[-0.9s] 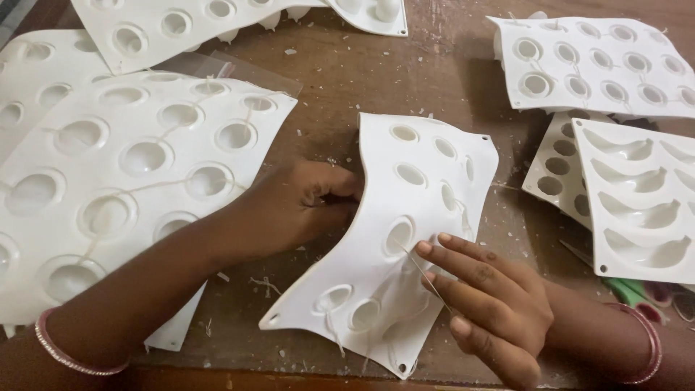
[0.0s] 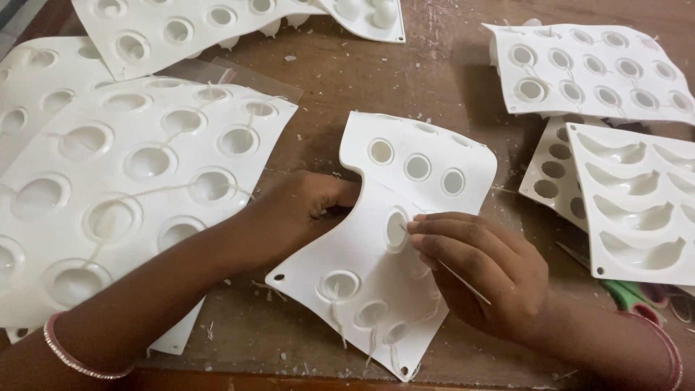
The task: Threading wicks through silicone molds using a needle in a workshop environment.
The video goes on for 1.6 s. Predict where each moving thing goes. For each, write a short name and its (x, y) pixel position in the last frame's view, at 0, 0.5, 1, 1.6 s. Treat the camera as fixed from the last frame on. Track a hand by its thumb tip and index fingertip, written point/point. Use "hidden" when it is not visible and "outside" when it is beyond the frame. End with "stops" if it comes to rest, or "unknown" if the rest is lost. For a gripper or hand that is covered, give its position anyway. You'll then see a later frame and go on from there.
long metal needle: (447, 267) (493, 303) (522, 279) (511, 222)
right hand: (415, 253)/(422, 232) (429, 268)/(444, 254) (463, 247)/(466, 242) (481, 228)/(476, 217)

